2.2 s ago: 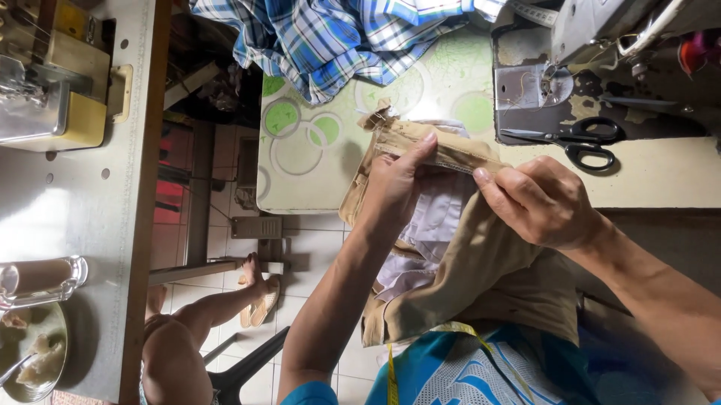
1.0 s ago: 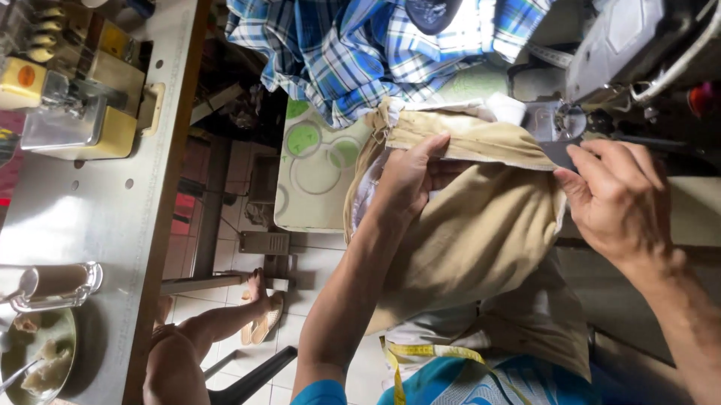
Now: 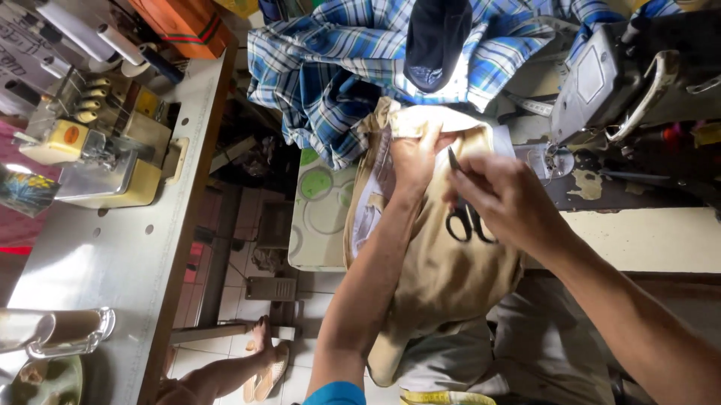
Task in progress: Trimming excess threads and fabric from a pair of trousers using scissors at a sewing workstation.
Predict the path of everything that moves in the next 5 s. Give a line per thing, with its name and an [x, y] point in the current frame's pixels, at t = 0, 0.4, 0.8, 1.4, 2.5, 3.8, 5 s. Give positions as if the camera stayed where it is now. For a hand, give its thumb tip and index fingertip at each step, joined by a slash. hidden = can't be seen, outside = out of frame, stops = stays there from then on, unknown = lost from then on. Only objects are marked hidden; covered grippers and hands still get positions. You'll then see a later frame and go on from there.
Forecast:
khaki trousers: [442, 239] [448, 232] [449, 233] [452, 227] stops
black-handled scissors: [464, 197] [471, 168] [473, 171] [477, 167] [472, 166] [474, 168] [478, 166]
left hand: [445, 124]/[436, 115] [445, 135]/[435, 122] [450, 137]/[437, 119] [455, 136]/[447, 121] [459, 134]/[451, 119] [462, 136]/[454, 120] [466, 140]/[453, 120]
right hand: [450, 182]/[445, 184] [465, 143]/[462, 160] [465, 144]/[464, 158] [468, 144]/[465, 154] [467, 145]/[462, 155] [468, 149]/[467, 155] [470, 145]/[463, 146]

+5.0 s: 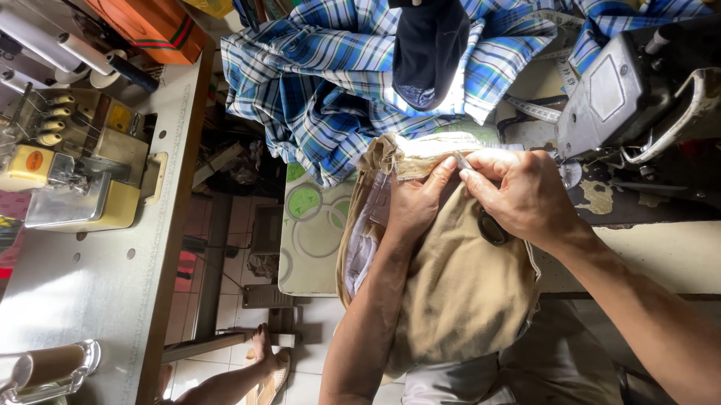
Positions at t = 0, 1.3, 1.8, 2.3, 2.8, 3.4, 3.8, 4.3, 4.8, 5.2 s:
right hand: [467, 170]/[459, 170] [468, 171]/[461, 175] [467, 171]/[462, 176] [471, 167]/[462, 172] [468, 172]/[462, 182] stops

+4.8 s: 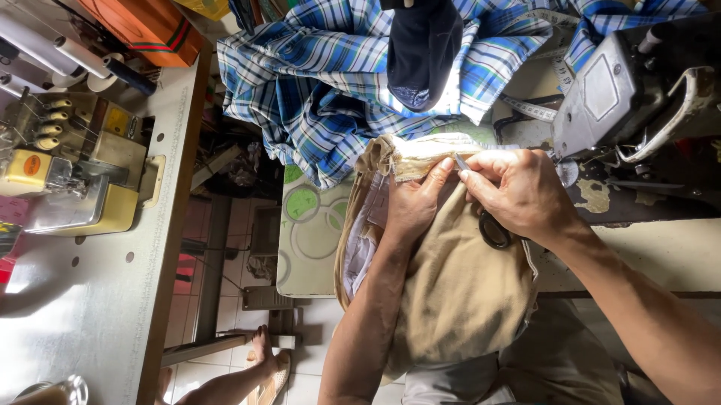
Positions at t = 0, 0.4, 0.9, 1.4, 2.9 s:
right hand: [466, 171]/[461, 182] [465, 167]/[458, 179] [464, 166]/[455, 175] [466, 169]/[457, 178] [463, 166]/[456, 169]

